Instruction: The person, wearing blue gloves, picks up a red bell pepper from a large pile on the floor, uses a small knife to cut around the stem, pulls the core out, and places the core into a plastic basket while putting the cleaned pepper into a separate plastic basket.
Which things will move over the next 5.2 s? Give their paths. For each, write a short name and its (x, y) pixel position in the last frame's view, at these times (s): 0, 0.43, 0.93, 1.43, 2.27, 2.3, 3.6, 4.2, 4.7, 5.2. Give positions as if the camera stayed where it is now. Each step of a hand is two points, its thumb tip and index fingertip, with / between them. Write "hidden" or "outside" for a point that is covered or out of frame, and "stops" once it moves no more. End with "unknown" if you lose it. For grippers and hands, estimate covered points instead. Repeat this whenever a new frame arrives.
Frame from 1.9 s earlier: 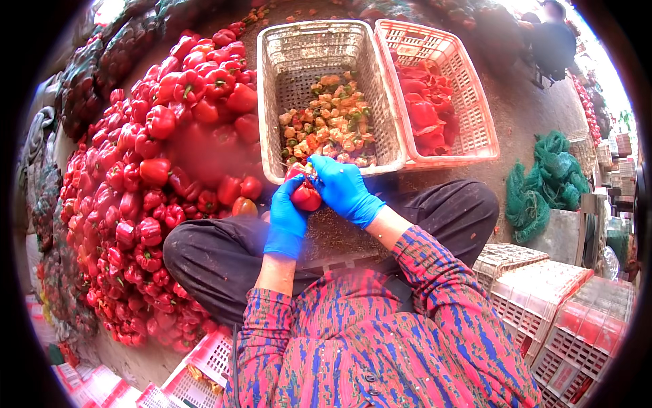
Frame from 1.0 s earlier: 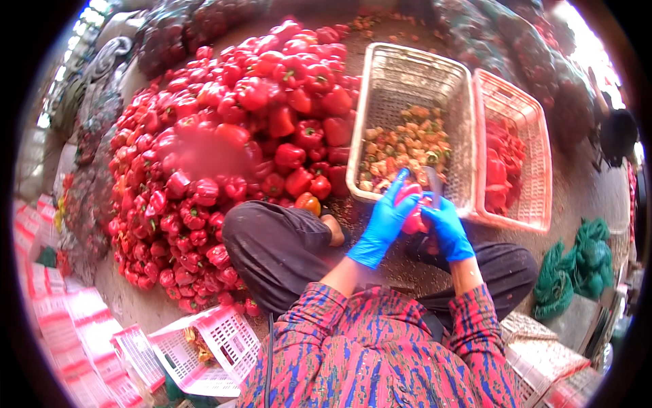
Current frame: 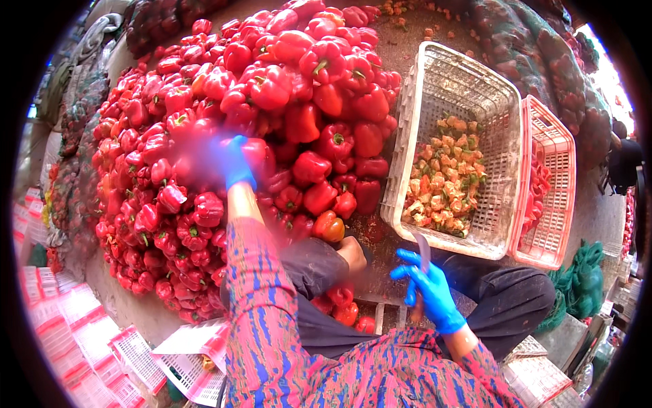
small curved knife with wooden handle: (422, 267) (395, 209) (453, 227) (429, 236) (447, 242) (443, 235) hidden (457, 255) (472, 258) (472, 208)
red bell pepper: (252, 159) (352, 214) (400, 232) (400, 230) (395, 224) (397, 225) (418, 251) (417, 260) (409, 257) (417, 241)
left hand: (243, 135)/(224, 133) (344, 228)/(319, 196) (416, 235)/(395, 198) (414, 232)/(392, 198) (412, 223)/(386, 196) (416, 224)/(389, 195) (367, 193)/(378, 184) (455, 274)/(462, 249) (443, 270)/(451, 251) (439, 247)/(443, 229)
right hand: (411, 267)/(404, 253) (377, 220)/(374, 192) (449, 228)/(433, 224) (424, 230)/(414, 250) (432, 258)/(446, 231) (429, 253)/(448, 218) (457, 291)/(478, 270) (455, 274)/(467, 241) (459, 262)/(453, 245) (456, 214)/(466, 198)

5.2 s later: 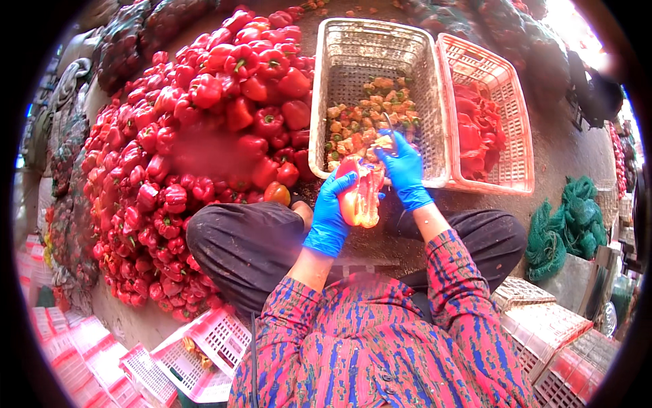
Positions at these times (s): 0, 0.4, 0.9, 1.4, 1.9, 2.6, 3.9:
small curved knife with wooden handle: (393, 141) (400, 176) (480, 187) (359, 168) (321, 157) (355, 162) (410, 215)
red bell pepper: (360, 192) (384, 174) (492, 141) stops
red bell pepper: (253, 146) (253, 146) (259, 145) (273, 148) (301, 167) (313, 172) (406, 181)
left hand: (351, 173)/(359, 161) (379, 160)/(365, 129) (253, 132)/(250, 141) (268, 146)/(260, 136) (295, 159)/(282, 154) (313, 163)/(299, 154) (275, 143)/(284, 134)
right hand: (378, 150)/(386, 134) (385, 174)/(384, 175) (478, 169)/(480, 163) (354, 166)/(346, 167) (321, 162)/(323, 172) (338, 180)/(349, 150) (408, 184)/(410, 180)

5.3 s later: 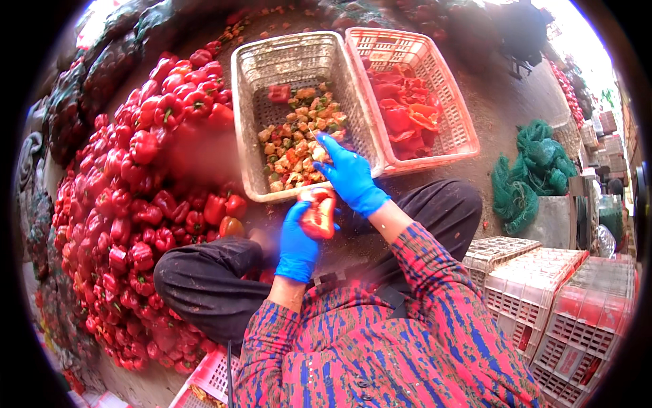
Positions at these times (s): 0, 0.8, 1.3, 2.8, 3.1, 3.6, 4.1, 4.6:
small curved knife with wooden handle: hidden (355, 202) (326, 254) (285, 172) (282, 176) (280, 160) (372, 189) (486, 188)
red bell pepper: (204, 164) (204, 164) (206, 166) (268, 196) (268, 201) (269, 200) (314, 192) (453, 163)
left hand: (302, 203)/(313, 193) (217, 175)/(193, 159) (212, 175)/(201, 158) (262, 195)/(246, 178) (264, 198)/(252, 192) (244, 200)/(235, 199) (225, 179)/(238, 176) (359, 54)/(359, 57)
right hand: (318, 166)/(322, 134) (345, 195)/(341, 191) (318, 255)/(313, 257) (275, 196)/(275, 175) (276, 196)/(274, 181) (272, 180)/(274, 175) (350, 188)/(349, 183) (482, 175)/(477, 171)

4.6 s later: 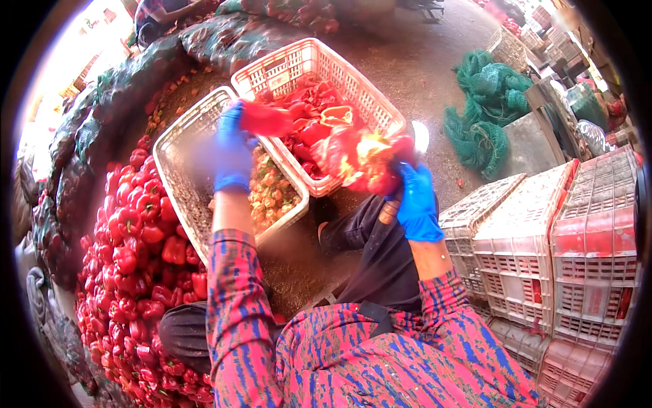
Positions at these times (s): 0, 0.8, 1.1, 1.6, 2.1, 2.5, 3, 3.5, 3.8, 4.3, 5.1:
small curved knife with wooden handle: (410, 168) (324, 181) (296, 186) (278, 184) (295, 196) (313, 208) (283, 282) (183, 231) (227, 251) (242, 240) (261, 244)
red bell pepper: (365, 160) (261, 231) (266, 222) (260, 226) (276, 223) (275, 148) hidden hidden hidden hidden hidden
red bell pepper: (175, 250) (175, 250) (175, 250) (175, 250) (175, 250) (175, 250) (184, 248) (171, 272) (224, 269) (220, 262) (219, 264)
left hand: (233, 108)/(240, 106) (243, 231)/(257, 208) (253, 232)/(258, 213) (245, 236)/(249, 217) (255, 216)/(257, 204) (172, 249)/(169, 255) (181, 249)/(175, 248) (162, 282)/(167, 263) (202, 270)/(204, 257) (215, 259)/(197, 256) (213, 261)/(199, 260)
right hand: (398, 158)/(393, 156) (273, 230)/(265, 200) (278, 194)/(279, 186) (268, 195)/(265, 175) (275, 203)/(277, 201) (297, 199)/(295, 202) (277, 288)/(279, 290) (181, 253)/(178, 221) (217, 264)/(218, 251) (240, 246)/(243, 254) (254, 261)/(257, 250)

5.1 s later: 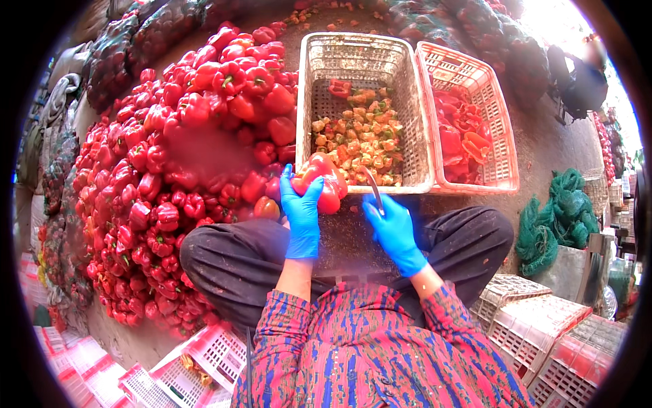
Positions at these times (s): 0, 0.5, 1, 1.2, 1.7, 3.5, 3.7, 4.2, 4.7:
small curved knife with wooden handle: (376, 196) (335, 153) (341, 146) (381, 211) (407, 212) (413, 194) (373, 220) (309, 177) (324, 173)
red bell pepper: (320, 184) (328, 179) (322, 178) (357, 200) (372, 199) (469, 147) stops
red bell pepper: (253, 188) (253, 188) (253, 188) (253, 188) (253, 188) (259, 187) (259, 188) (285, 186) (302, 180)
left hand: (317, 176)/(295, 165) (330, 185)/(310, 163) (281, 189)/(282, 184) (237, 176)/(249, 169) (347, 178)/(383, 174) (266, 188)/(256, 168) (268, 188)/(261, 174) (278, 181)/(270, 175) (302, 173)/(286, 165)
right hand: (360, 206)/(364, 197) (333, 182)/(342, 156) (337, 173)/(341, 171) (370, 209)/(367, 207) (390, 205)/(389, 196) (414, 178)/(401, 174) (366, 216)/(359, 214) (309, 182)/(305, 195) (319, 178)/(322, 197)

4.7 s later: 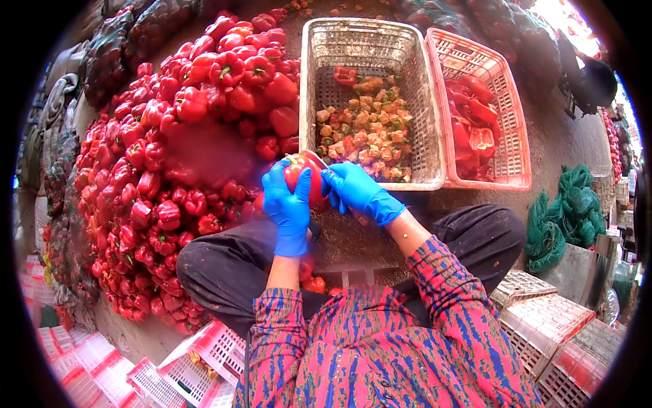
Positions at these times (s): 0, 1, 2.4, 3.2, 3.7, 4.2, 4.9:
small curved knife with wooden handle: (328, 170) (335, 144) (340, 165) (374, 164) (395, 185) (483, 189) (368, 196)
red bell pepper: (305, 178) (307, 176) (360, 206) (355, 210) (352, 197) (486, 116) hidden
red bell pepper: (280, 183) (280, 183) (280, 183) (280, 183) (280, 183) (276, 180) (256, 178)
left hand: (305, 171)/(287, 163) (307, 191)/(292, 171) (336, 190)/(350, 169) (348, 200)/(351, 185) (349, 190)/(343, 166) (285, 180)/(267, 174) (247, 185)/(242, 169)
right hand: (323, 176)/(327, 196) (326, 159)/(330, 156) (367, 203)/(346, 154) (357, 177)/(356, 169) (374, 182)/(371, 169) (485, 164)/(471, 157) (352, 198)/(348, 185)

